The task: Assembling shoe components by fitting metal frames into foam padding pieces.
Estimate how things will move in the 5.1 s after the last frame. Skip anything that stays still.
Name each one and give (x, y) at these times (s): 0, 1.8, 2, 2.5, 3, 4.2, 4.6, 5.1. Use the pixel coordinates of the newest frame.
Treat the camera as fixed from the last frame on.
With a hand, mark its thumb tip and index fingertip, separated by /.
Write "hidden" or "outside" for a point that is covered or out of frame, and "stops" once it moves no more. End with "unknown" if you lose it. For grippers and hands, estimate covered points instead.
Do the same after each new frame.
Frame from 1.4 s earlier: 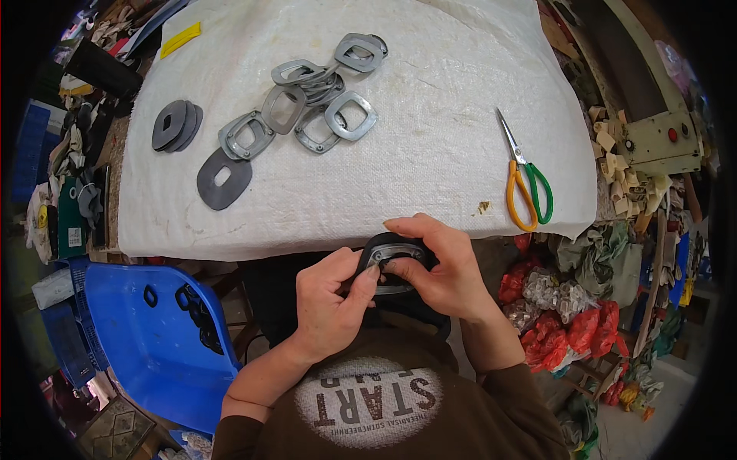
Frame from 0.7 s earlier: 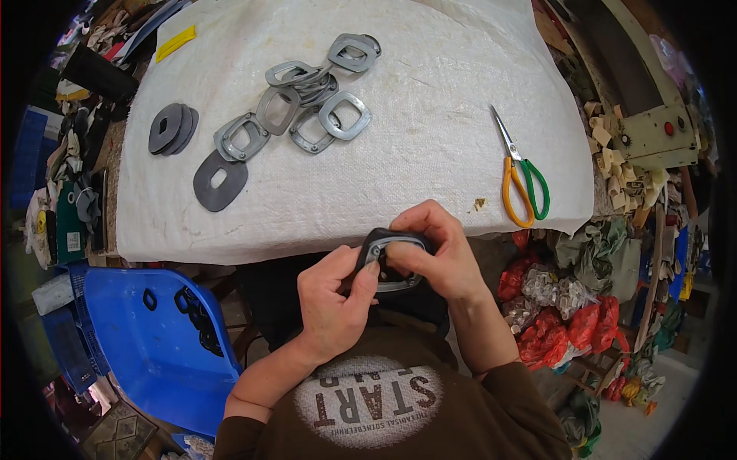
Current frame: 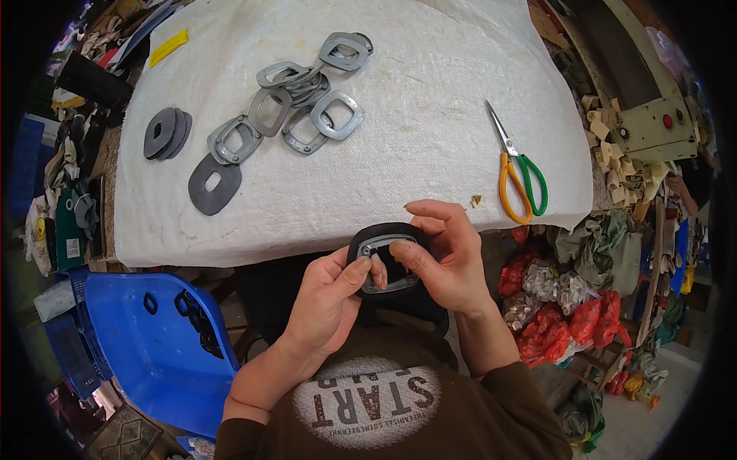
metal buckle frame with black padding: (389, 261) (384, 258) (389, 258) (365, 248) (359, 245) (372, 243) (379, 243) (381, 247)
left hand: (365, 258)/(382, 267) (348, 248)/(368, 255) (353, 255)/(372, 263) (333, 244)/(354, 252) (330, 242)/(350, 250) (371, 261)/(363, 252) (365, 257)/(369, 251) (363, 252)/(364, 259)
right hand: (398, 250)/(408, 206) (434, 271)/(413, 209) (448, 268)/(426, 204) (387, 299)/(392, 259) (398, 280)/(387, 269) (398, 250)/(395, 226) (401, 236)/(398, 228) (378, 237)/(393, 227)

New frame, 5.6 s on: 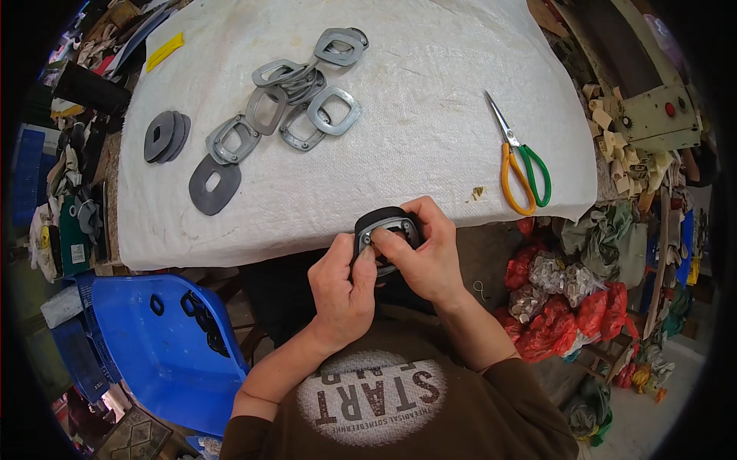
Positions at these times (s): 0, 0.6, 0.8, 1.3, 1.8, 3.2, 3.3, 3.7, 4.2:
metal buckle frame with black padding: (388, 244) (392, 245) (396, 245) (392, 240) (370, 231) (378, 265) (378, 264) (363, 254) (367, 248)
left hand: (369, 249)/(367, 254) (375, 256)/(380, 252) (378, 254)/(382, 248) (375, 254)/(385, 242) (350, 243)/(362, 227) (374, 259)/(372, 241) (370, 259)/(370, 240) (352, 249)/(358, 235) (346, 242)/(341, 212)
right hand: (375, 237)/(390, 220) (379, 245)/(388, 222) (383, 238)/(392, 215) (391, 230)/(399, 198) (405, 240)/(405, 215) (403, 244)/(397, 253) (397, 245)/(399, 246) (417, 224)/(407, 220) (393, 247)/(394, 247)

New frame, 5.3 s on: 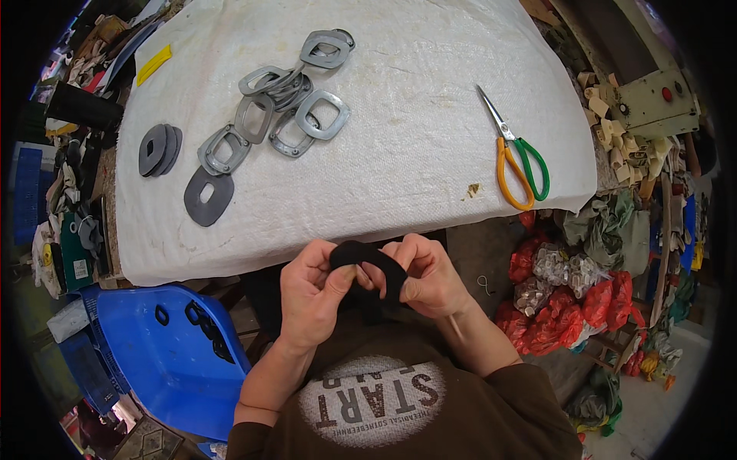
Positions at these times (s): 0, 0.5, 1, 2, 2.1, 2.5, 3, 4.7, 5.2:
metal buckle frame with black padding: (367, 273) (365, 261) (372, 273) (364, 267) (363, 266) (368, 271) (361, 270) (377, 285) (371, 278)
left hand: (351, 267)/(353, 264) (347, 255)/(346, 255) (353, 264)/(353, 261) (348, 258)/(347, 257) (349, 258)/(346, 258) (356, 263)/(353, 260) (357, 263)/(352, 260) (370, 277)/(372, 266) (365, 274)/(365, 260)
right hand: (399, 295)/(395, 278) (403, 260)/(402, 255) (410, 264)/(391, 261) (413, 243)/(393, 241) (415, 240)/(397, 242) (414, 255)/(401, 256) (401, 250)/(393, 253) (396, 254)/(383, 268) (392, 256)/(394, 268)

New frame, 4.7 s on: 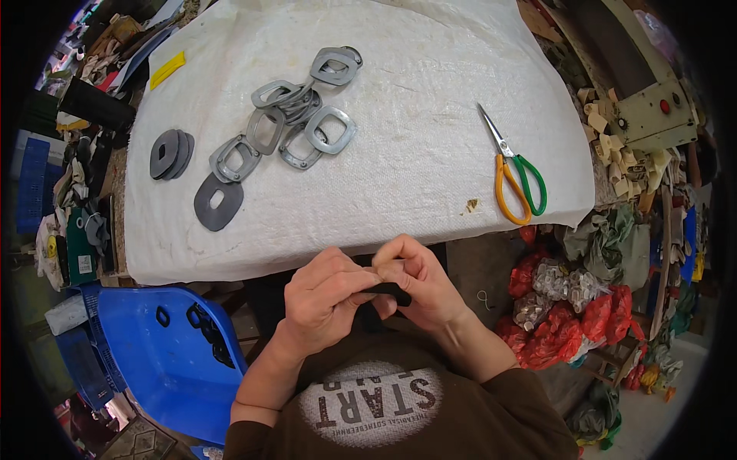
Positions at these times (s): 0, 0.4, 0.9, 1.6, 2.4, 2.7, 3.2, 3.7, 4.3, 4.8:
metal buckle frame with black padding: (378, 292) (372, 286) (362, 279) (361, 266) (367, 289) (365, 278) (364, 280) (358, 276) (367, 279) (371, 250)
left hand: (372, 285)/(374, 274) (367, 282)/(367, 268) (365, 273)/(359, 263) (348, 257)/(350, 253) (354, 276)/(365, 267) (349, 267)/(357, 260) (353, 266)/(359, 260) (359, 270)/(363, 259) (368, 277)/(369, 262) (362, 256)/(359, 240)
right hand: (397, 264)/(384, 277) (393, 265)/(394, 277) (391, 262)/(387, 256) (402, 242)/(385, 244) (411, 278)/(395, 271) (405, 260)/(389, 258) (401, 253)/(393, 264) (398, 258)/(388, 264) (412, 242)/(378, 235) (403, 248)/(392, 241)

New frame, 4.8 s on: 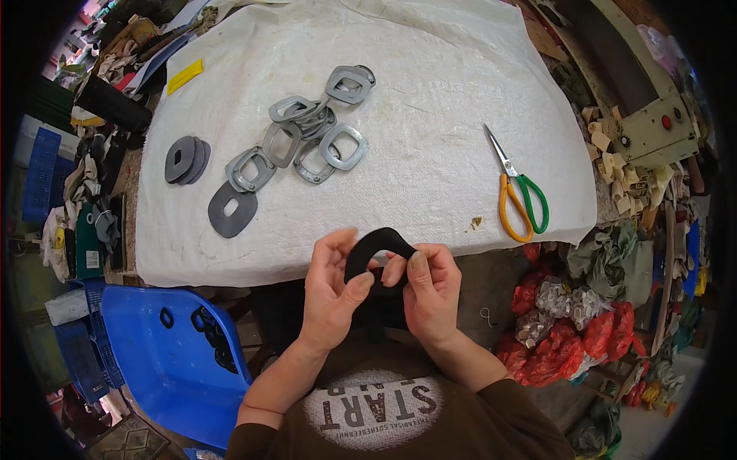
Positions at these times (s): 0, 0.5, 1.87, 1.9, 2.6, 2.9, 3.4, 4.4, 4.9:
metal buckle frame with black padding: (380, 262) (372, 278) (377, 294) (379, 293) (371, 291) (372, 287) (374, 269) (374, 292) (372, 292)
left hand: (371, 267)/(369, 253) (363, 274)/(364, 270) (382, 289)/(379, 278) (382, 289)/(380, 279) (382, 288)/(379, 271) (381, 286)/(380, 274) (362, 271)/(361, 257) (369, 286)/(371, 272) (371, 283)/(370, 270)
right hand: (410, 261)/(400, 254) (403, 266)/(394, 267) (405, 274)/(398, 279) (406, 273)/(397, 278) (407, 274)/(402, 279) (414, 273)/(402, 265) (408, 274)/(402, 243) (408, 285)/(393, 277) (409, 278)/(404, 289)

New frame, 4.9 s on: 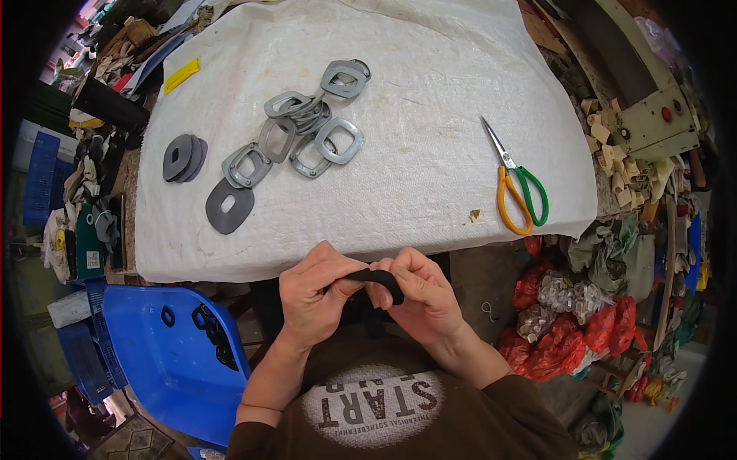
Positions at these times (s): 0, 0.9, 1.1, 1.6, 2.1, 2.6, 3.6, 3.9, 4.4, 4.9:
metal buckle frame with black padding: (368, 286) (370, 284) (370, 287) (372, 282) (372, 259) (373, 275) (364, 277) (352, 270) (361, 280) (370, 293)
left hand: (367, 277)/(366, 263) (368, 284)/(369, 268) (373, 286)/(371, 271) (375, 282)/(370, 269) (369, 262)/(368, 253) (350, 267)/(347, 264) (343, 267)/(351, 273) (326, 258)/(338, 267) (341, 270)/(353, 273) (355, 285)/(363, 283)
right hand: (406, 271)/(401, 283) (400, 272)/(394, 274) (405, 267)/(392, 273) (406, 262)/(385, 263) (401, 263)/(388, 249) (397, 271)/(388, 261) (405, 263)/(398, 269) (408, 254)/(397, 257) (401, 272)/(397, 274) (404, 288)/(392, 284)

